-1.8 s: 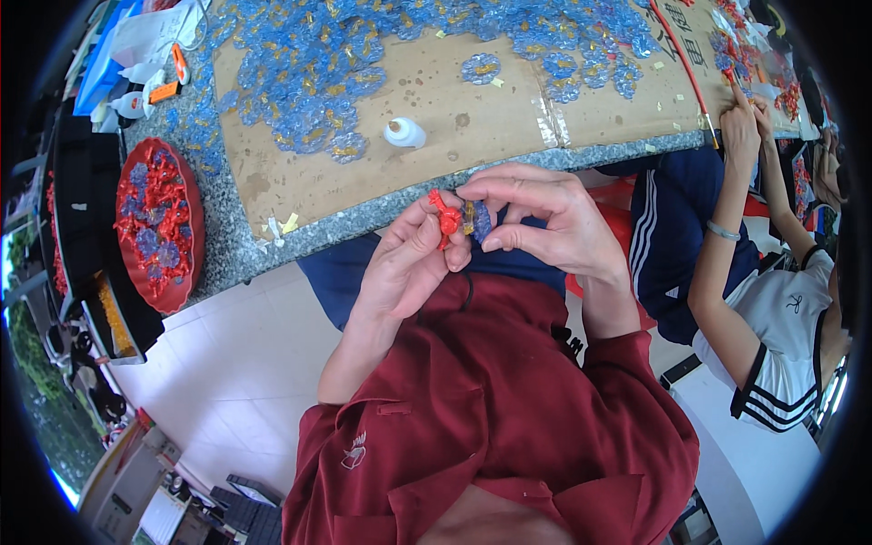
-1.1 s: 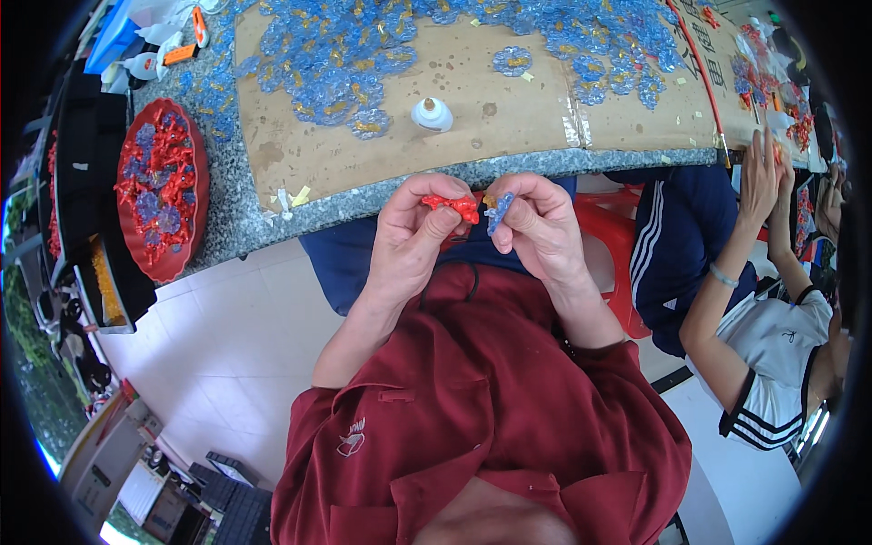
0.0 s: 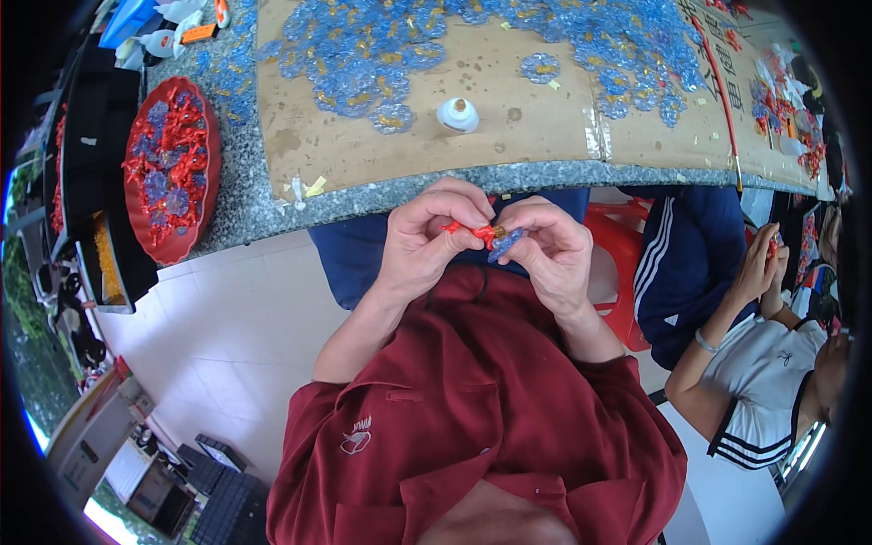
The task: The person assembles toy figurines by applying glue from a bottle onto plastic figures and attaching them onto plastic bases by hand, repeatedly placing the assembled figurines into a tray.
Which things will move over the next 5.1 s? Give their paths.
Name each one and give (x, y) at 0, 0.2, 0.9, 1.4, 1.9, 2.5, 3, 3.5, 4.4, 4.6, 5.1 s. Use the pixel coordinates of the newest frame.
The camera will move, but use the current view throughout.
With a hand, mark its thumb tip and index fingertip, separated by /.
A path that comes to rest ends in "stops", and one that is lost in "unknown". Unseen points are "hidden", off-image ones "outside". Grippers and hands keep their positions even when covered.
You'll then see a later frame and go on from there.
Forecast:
red plastic figure: (477, 233) (482, 238) (479, 251) (478, 250) (478, 254) (480, 255) (478, 249) (475, 245) (472, 240) (470, 237) (475, 221)
translucent blue plastic base: (505, 245) (509, 249) (497, 275) (490, 284) (490, 287) (492, 290) (475, 288) (477, 280) (471, 276) (469, 275) (474, 263)
left hand: (478, 238)/(477, 219) (485, 245)/(485, 230) (478, 275)/(475, 254) (480, 266)/(478, 257) (483, 260)/(483, 264) (481, 276)/(482, 265) (462, 260)/(470, 250) (472, 261)/(477, 259) (460, 258)/(468, 257) (458, 261)/(461, 256) (457, 245)/(470, 232)
right hand: (507, 246)/(506, 223) (508, 251)/(509, 230) (493, 286)/(507, 256) (491, 292)/(504, 269) (487, 295)/(503, 272) (487, 291)/(504, 272) (478, 297)/(495, 275) (479, 289)/(497, 272) (476, 287)/(491, 272) (475, 284)/(490, 269) (482, 273)/(493, 253)

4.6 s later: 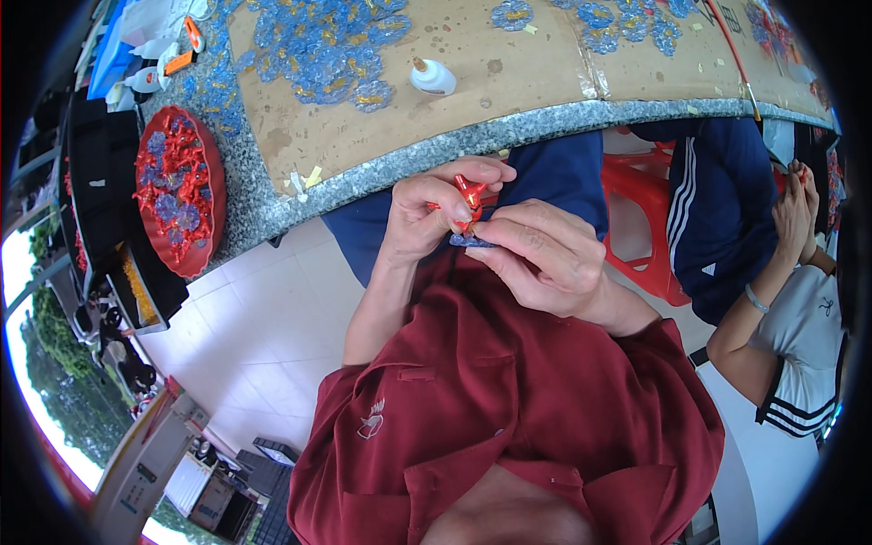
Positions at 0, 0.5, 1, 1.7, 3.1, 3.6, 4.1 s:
red plastic figure: (467, 200) (469, 183) (476, 175) (480, 173) (488, 195) (502, 191) (496, 198)
translucent blue plastic base: (471, 240) (474, 227) (479, 218) (459, 211) (452, 206) (470, 190) (461, 184)
left hand: (459, 227)/(460, 221) (454, 210)/(466, 194) (458, 200)/(456, 165) (459, 220)/(461, 161) (459, 238)/(462, 177) (479, 209)/(454, 172) (464, 197)/(461, 193)
right hand: (480, 248)/(490, 229) (486, 236)/(490, 212) (495, 228)/(497, 207) (485, 227)/(482, 206) (507, 235)/(508, 183) (511, 184)/(500, 168) (502, 195)/(490, 181)

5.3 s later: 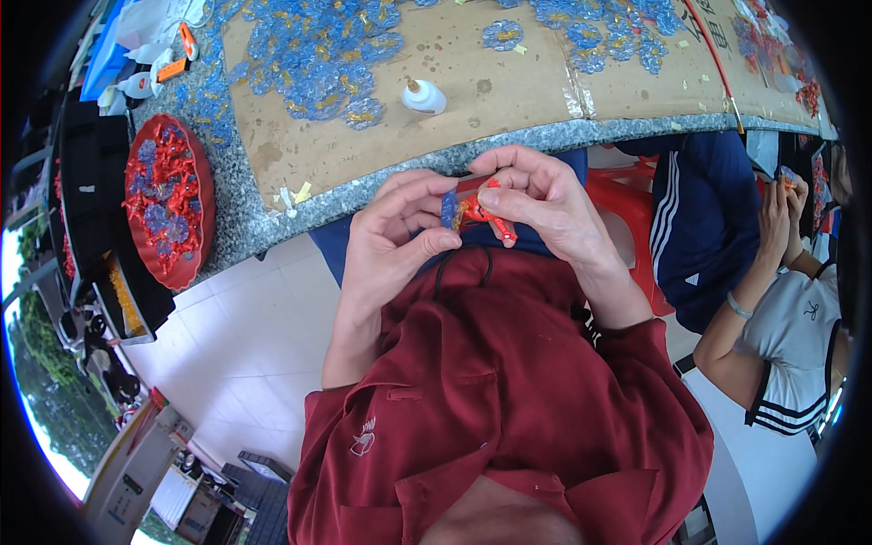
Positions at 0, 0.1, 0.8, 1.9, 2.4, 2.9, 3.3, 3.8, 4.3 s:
red plastic figure: (489, 211) (486, 214) (446, 201) (456, 177) (454, 177) (452, 177) (442, 178) (446, 170) (449, 185)
translucent blue plastic base: (450, 210) (447, 214) (416, 224) (443, 214) (440, 215) (438, 216) (439, 219) (459, 206) (461, 222)
white glue bottle: (424, 95) (424, 95) (424, 95) (535, 224) (532, 223) (555, 192) (448, 77) (443, 84) (443, 84)
left hand: (455, 230)/(439, 170) (454, 238)/(445, 179) (402, 247)/(414, 192) (462, 237)/(435, 173) unknown
right hand: (489, 194)/(478, 169) (485, 196)/(475, 167) (436, 122)/(436, 68) (516, 242)/(526, 194) (515, 242)/(524, 193) (530, 209)/(543, 160) (451, 99)/(456, 64) (472, 229)/(471, 189) (475, 233)/(477, 208)

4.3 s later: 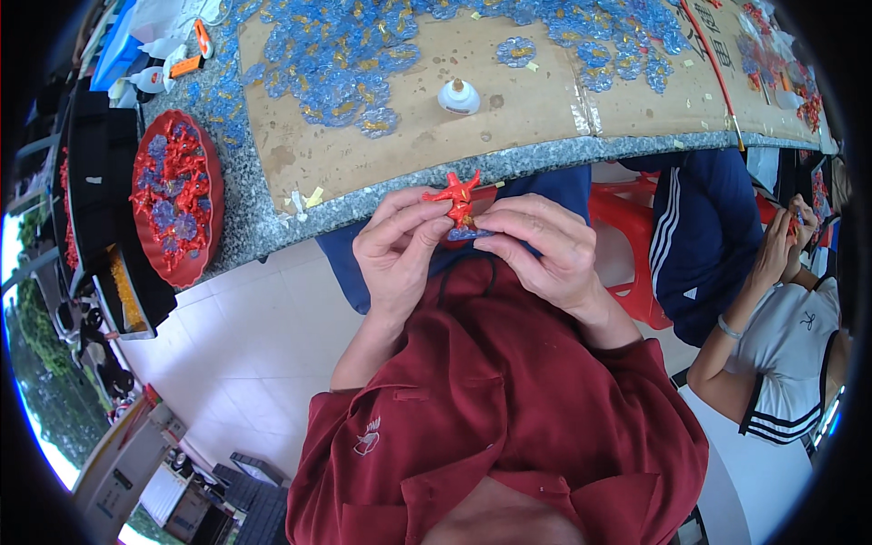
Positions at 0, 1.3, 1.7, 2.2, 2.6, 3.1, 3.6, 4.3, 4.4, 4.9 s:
red plastic figure: (458, 196) (452, 217) (459, 218) (249, 242) (177, 270) hidden hidden hidden hidden hidden
translucent blue plastic base: (469, 233) (480, 249) (487, 250) (277, 234) (189, 266) hidden hidden hidden hidden hidden
white glue bottle: (459, 97) (459, 97) (459, 97) (459, 97) (459, 97) (459, 97) (495, 92) (486, 119) (480, 118) (493, 114)
left hand: (442, 221)/(443, 203) (445, 232)/(430, 207) (456, 234)/(448, 211) (240, 253)/(223, 249) (170, 281)/(165, 281) (159, 301)/(151, 289) outside outside outside outside
right hand: (483, 244)/(487, 220) (490, 250)/(492, 229) (492, 251)/(491, 230) (500, 212)/(493, 190) (513, 190)/(510, 177) (530, 147)/(550, 104) (480, 113)/(491, 80) (470, 135)/(482, 101) (467, 134)/(478, 100) (480, 134)/(492, 100)

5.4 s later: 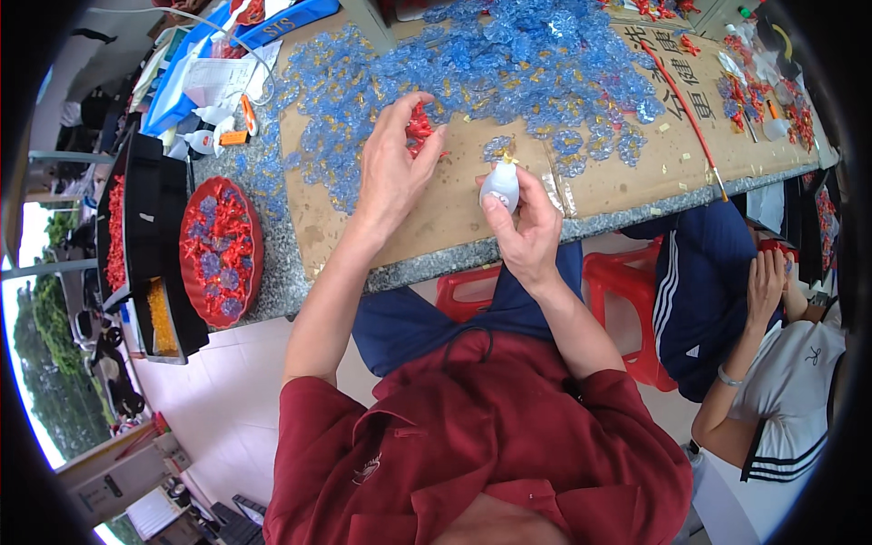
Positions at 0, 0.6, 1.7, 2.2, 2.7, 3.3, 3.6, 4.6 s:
white glue bottle: (500, 185) (498, 191) (494, 219) (501, 273) (495, 274) (496, 279) (522, 238) (447, 193)
red plastic figure: (418, 125) (411, 121) (456, 241) (423, 257) (424, 256) (432, 255) (429, 260) (443, 269)
red plastic figure: hidden (380, 96) (428, 291) (419, 303) (420, 305) (426, 308) (423, 309) (432, 310)
translucent blue plastic base: (499, 147) (499, 147) (499, 147) (499, 147) (499, 147) (499, 147) (499, 147) (490, 228)
left hand: (443, 128)/(426, 99) (409, 91)/(399, 91) (429, 248)/(442, 226) (404, 256)/(425, 254) (409, 258)/(428, 255) (412, 260)/(441, 248) (409, 260)/(436, 254) (420, 262)/(454, 255)
right hand: (487, 201)/(499, 167) (483, 207)/(498, 174) (470, 240)/(474, 211) (487, 287)/(501, 244) (483, 289)/(494, 250) (484, 297)/(494, 256) (506, 254)/(518, 219) (498, 240)/(500, 208)

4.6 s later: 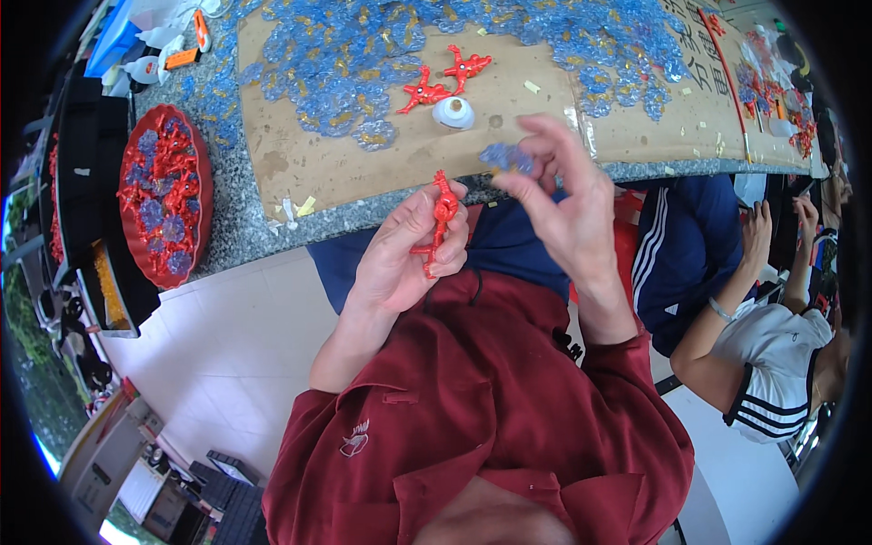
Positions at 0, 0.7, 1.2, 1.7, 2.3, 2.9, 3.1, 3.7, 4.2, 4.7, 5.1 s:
red plastic figure: (444, 203) (455, 213) (465, 222) (465, 224) (467, 222) (454, 234) (453, 240) (470, 242) (462, 243) (137, 232) hidden
red plastic figure: (429, 253) hidden hidden hidden hidden hidden hidden (426, 242) (406, 245) (379, 223) (355, 204)
translucent blue plastic base: (507, 158) (507, 222) (498, 234) (495, 240) (499, 239) (480, 257) (478, 260) (494, 261) (491, 261) (169, 230) hidden
left hand: (416, 194)/(457, 187) (444, 213)/(453, 193) (453, 223)/(456, 205) (453, 223)/(456, 209) (453, 227)/(457, 209) (459, 249)/(452, 220) (454, 255)/(446, 228) (480, 251)/(475, 231) (465, 265)/(461, 232) (147, 204)/(123, 198) (354, 199)/(342, 143)
right hand: (513, 173)/(520, 137) (515, 221)/(503, 190) (507, 236)/(497, 210) (497, 246)/(493, 221) (500, 241)/(503, 217) (483, 259)/(494, 233) (480, 265)/(489, 240) (491, 261)/(501, 240) (481, 267)/(488, 241) (510, 215)/(512, 187) (447, 243)/(455, 201)

